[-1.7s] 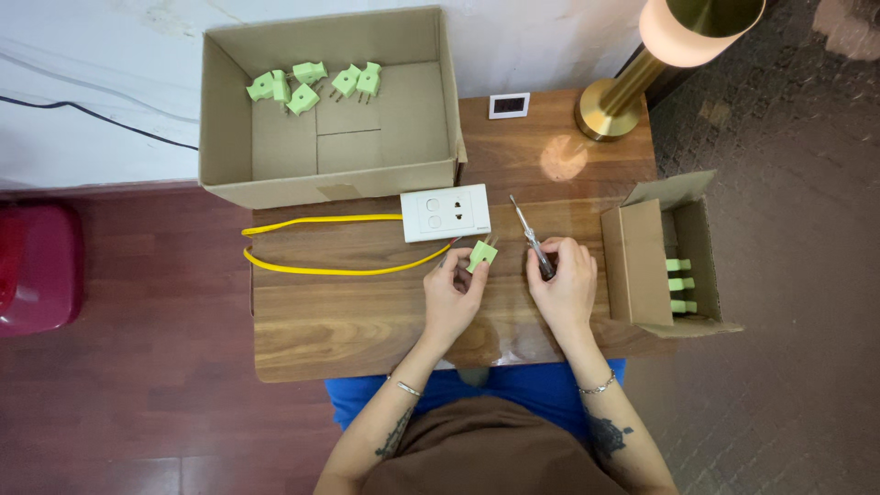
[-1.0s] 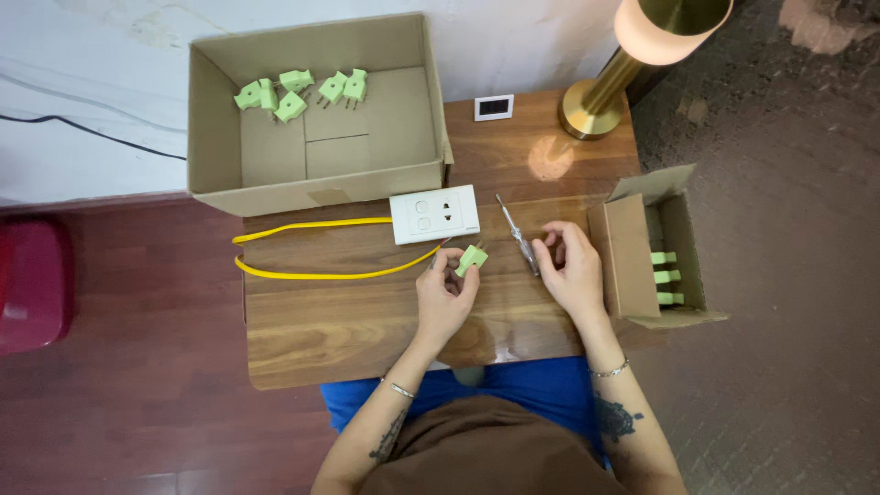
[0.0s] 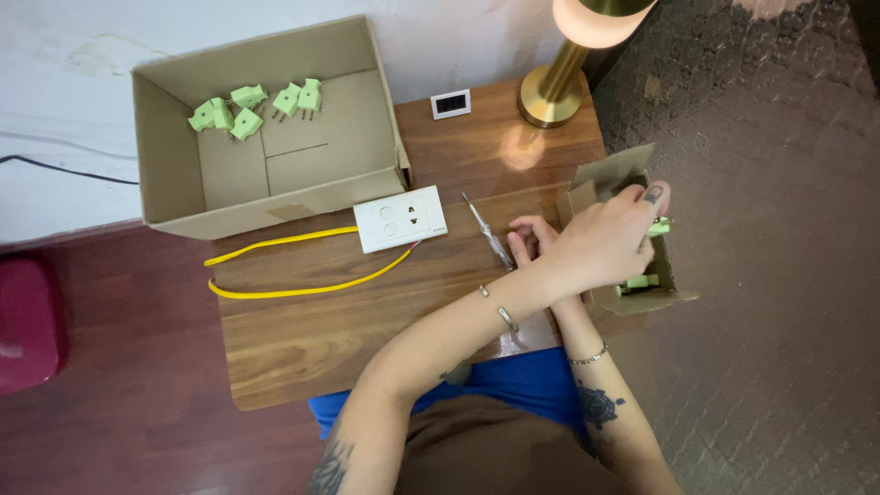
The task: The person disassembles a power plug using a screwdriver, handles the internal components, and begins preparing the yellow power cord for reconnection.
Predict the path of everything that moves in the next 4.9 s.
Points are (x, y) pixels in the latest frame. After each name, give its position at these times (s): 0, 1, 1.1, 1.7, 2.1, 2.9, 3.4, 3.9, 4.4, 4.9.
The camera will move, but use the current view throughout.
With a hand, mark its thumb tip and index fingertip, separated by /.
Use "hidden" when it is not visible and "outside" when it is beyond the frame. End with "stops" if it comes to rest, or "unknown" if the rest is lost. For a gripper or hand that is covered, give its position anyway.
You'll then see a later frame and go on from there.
green power plug body: (309, 96) (309, 96) (309, 96) (309, 96) (309, 96) (309, 96) (309, 96) (309, 96) (309, 96) (322, 112)
left hand: (638, 247)/(656, 212) (608, 263)/(612, 243) (609, 264)/(615, 243) (617, 249)/(622, 247) (622, 243)/(627, 246) (631, 244)/(636, 249) (633, 241)/(637, 248) (415, 92)/(403, 104) (313, 94)/(297, 80) (307, 99)/(306, 89)

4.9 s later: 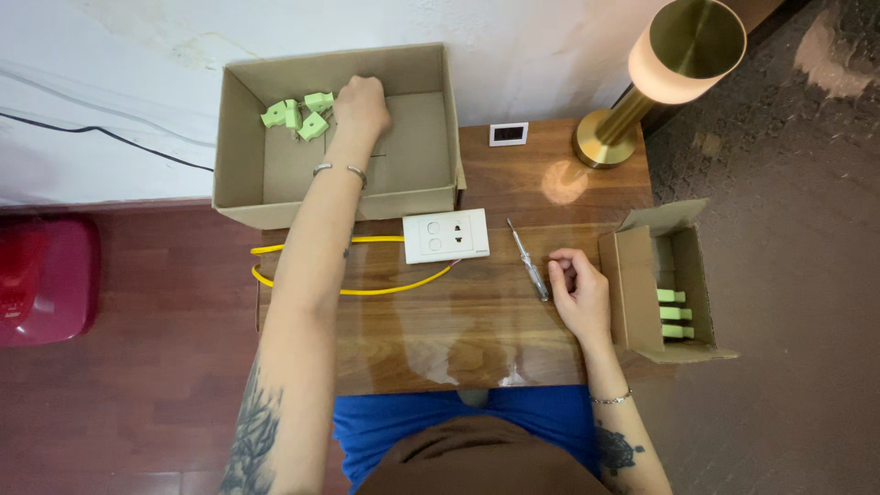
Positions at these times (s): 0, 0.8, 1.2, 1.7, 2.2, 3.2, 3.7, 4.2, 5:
clear tester screwdriver: (528, 261) (528, 261) (528, 261) (528, 261) (528, 261) (530, 264) (532, 278) (517, 282) (497, 288)
green power plug body: (395, 126) (422, 165) (463, 266) (487, 293) (489, 296) (486, 296) (484, 295) (485, 295) (478, 299)
left hand: (372, 110)/(372, 101) (413, 183)/(427, 149) (455, 286)/(476, 253) (485, 308)/(471, 304) (490, 309)/(474, 311) (493, 306)/(481, 292) stops
right hand: (555, 265)/(552, 260) (553, 267)/(551, 261) (551, 267)/(549, 261) (547, 271)/(546, 264) (545, 271)/(542, 265) (528, 280)/(543, 275) (521, 278)/(530, 273) (496, 281)/(511, 281) (481, 291)/(480, 291)

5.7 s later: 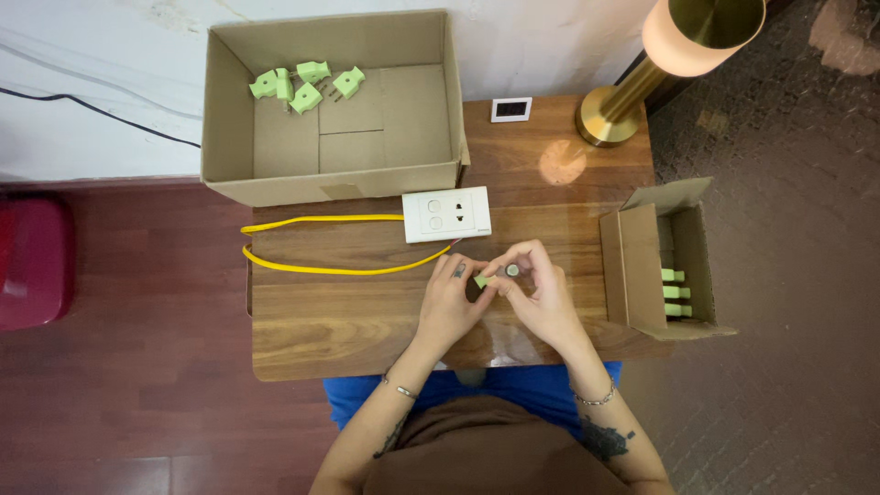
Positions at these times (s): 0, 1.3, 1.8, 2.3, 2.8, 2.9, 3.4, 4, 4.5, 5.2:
right hand: (491, 277)/(502, 260) (509, 266)/(493, 246) (496, 275)/(495, 264) (491, 275)/(497, 257) (514, 262)/(489, 250) (509, 265)/(491, 246) (499, 271)/(495, 262) (492, 276)/(500, 263) (500, 275)/(490, 244) (498, 273)/(493, 264)

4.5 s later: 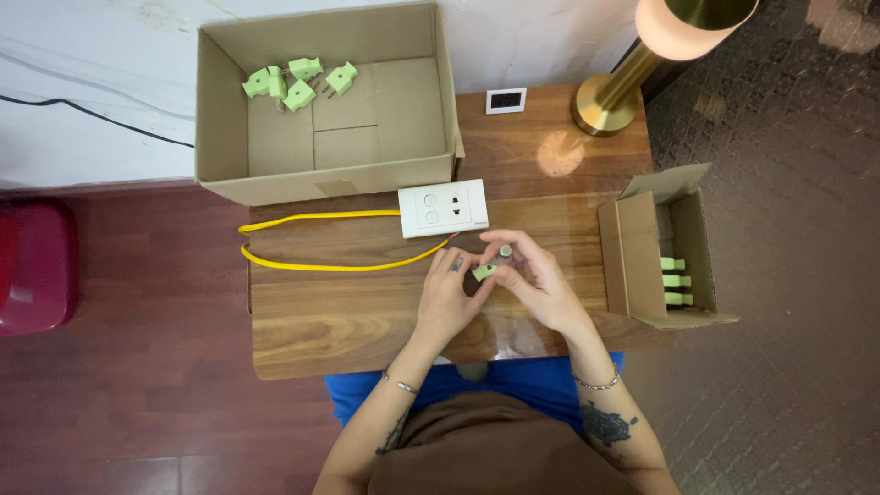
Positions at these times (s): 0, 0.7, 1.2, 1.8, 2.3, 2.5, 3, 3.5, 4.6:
clear tester screwdriver: (502, 254) (501, 260) (503, 271) (495, 262) (506, 257) (524, 249) (560, 220) (545, 215) (542, 216)
left hand: (494, 279)/(479, 268) (494, 279)/(484, 264) (496, 287)/(482, 264) (492, 280)/(482, 266) (494, 279)/(485, 264) (495, 278)/(483, 264) (496, 278)/(483, 263) (496, 277)/(485, 262) (488, 276)/(485, 249)
right hand: (496, 266)/(486, 234) (495, 263)/(490, 255) (476, 290)/(490, 257) (500, 265)/(482, 252) (491, 264)/(495, 250) (509, 252)/(518, 238) (555, 224)/(569, 224) (546, 236)/(553, 227) (514, 262)/(512, 248)

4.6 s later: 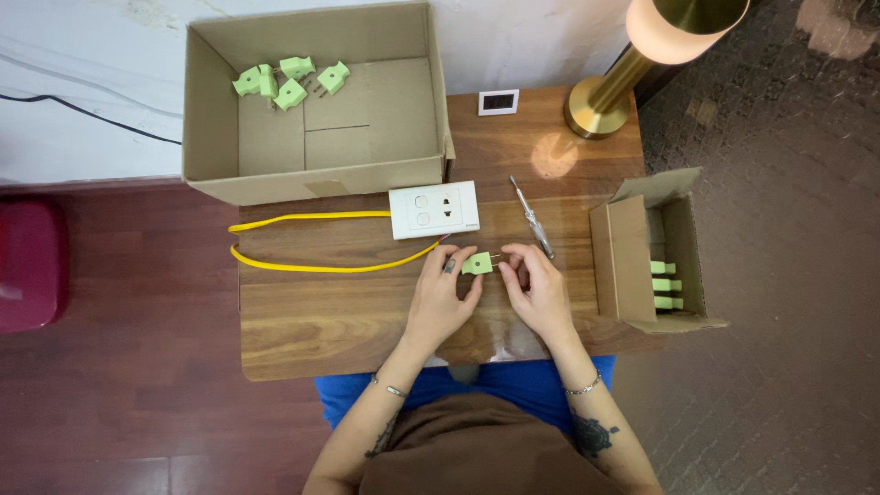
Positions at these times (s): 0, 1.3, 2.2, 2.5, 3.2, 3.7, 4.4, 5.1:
green power plug body: (477, 263) (476, 279) stops
green plug cover: hidden hidden (481, 276) (492, 256) (489, 256) (486, 258) (495, 249) (502, 246)
left hand: (477, 278)/(474, 251) (472, 296)/(470, 271) stops
right hand: (503, 265)/(502, 251) (480, 292)/(481, 266) (485, 289)/(485, 265) (494, 272)/(497, 247) (500, 263)/(488, 246) (499, 263)/(486, 256) (507, 259)/(499, 251) (511, 261)/(506, 252)

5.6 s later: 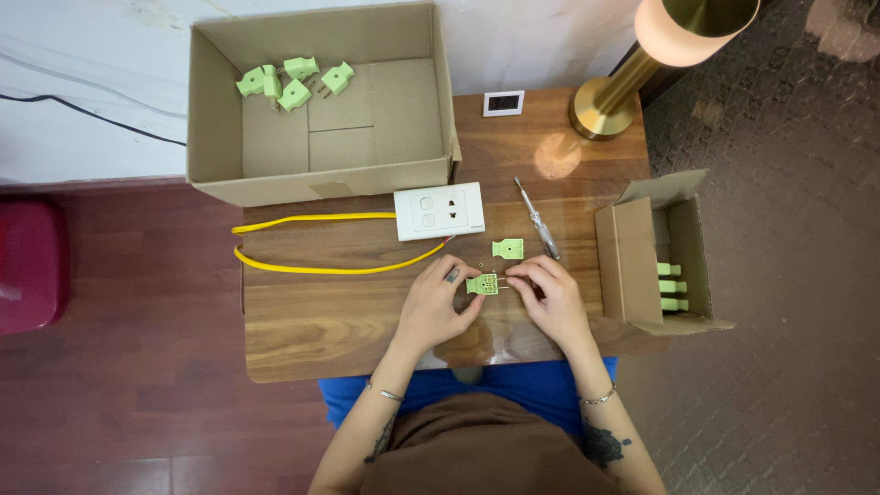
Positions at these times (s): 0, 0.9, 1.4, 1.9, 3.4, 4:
brass plug pin: (502, 279) (499, 278) (507, 264) stops
brass plug pin: (502, 287) (502, 288) (500, 287) (500, 286) (501, 287) (505, 268)

